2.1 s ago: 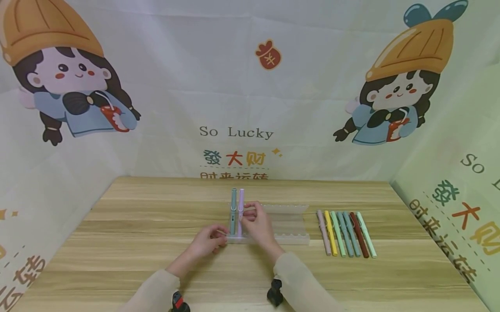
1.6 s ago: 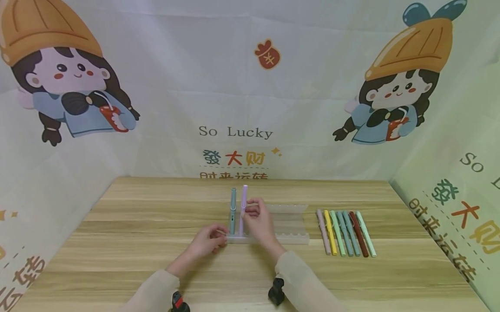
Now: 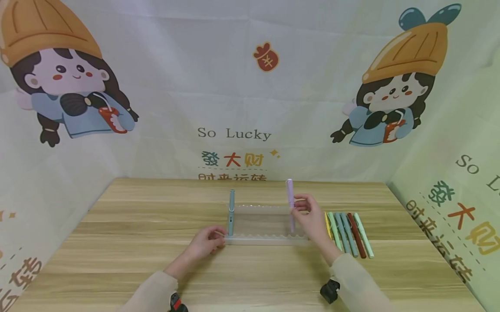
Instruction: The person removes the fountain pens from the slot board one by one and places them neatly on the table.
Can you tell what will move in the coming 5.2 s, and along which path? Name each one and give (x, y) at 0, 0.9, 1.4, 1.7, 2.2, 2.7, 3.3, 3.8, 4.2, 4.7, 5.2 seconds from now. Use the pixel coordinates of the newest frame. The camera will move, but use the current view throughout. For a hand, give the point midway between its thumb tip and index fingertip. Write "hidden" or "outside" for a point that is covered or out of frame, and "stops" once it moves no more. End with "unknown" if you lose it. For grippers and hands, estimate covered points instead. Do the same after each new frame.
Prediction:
lavender fountain pen: (291, 206) (327, 209) (345, 214) (361, 216) (373, 226) (375, 234) (373, 236) (371, 235) (370, 234) (366, 231) (366, 231)
right hand: (284, 200) (317, 203) (333, 206) (348, 207) (359, 215) (360, 223) (358, 226) (356, 225) (356, 222) (347, 215) (324, 213)

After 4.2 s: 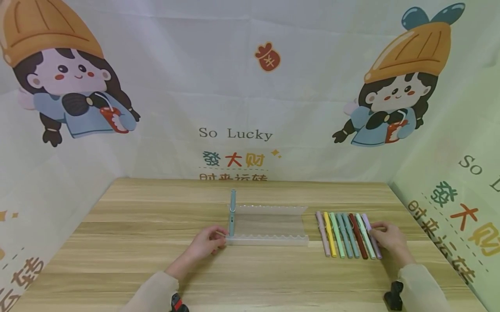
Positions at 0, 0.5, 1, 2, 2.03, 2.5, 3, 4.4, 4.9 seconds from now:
right hand: (358, 223) (349, 215) (325, 213) (277, 211) (276, 211) (256, 212) (243, 210) (229, 209) (229, 209)

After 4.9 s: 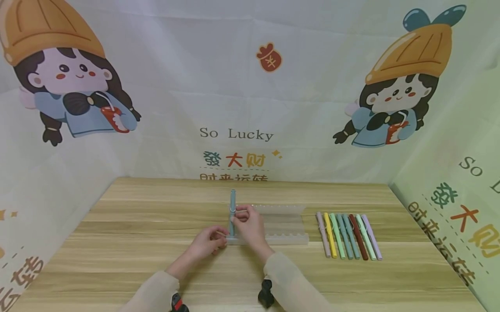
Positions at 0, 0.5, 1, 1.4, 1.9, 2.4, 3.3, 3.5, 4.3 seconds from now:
teal blue fountain pen: (232, 213) (236, 211) (250, 207) (268, 206) (290, 206) (313, 208) (354, 215) (362, 217) hidden
right hand: (229, 209) (233, 203) (247, 199) (263, 201) (283, 200) (304, 200) (341, 206) (349, 208) unknown

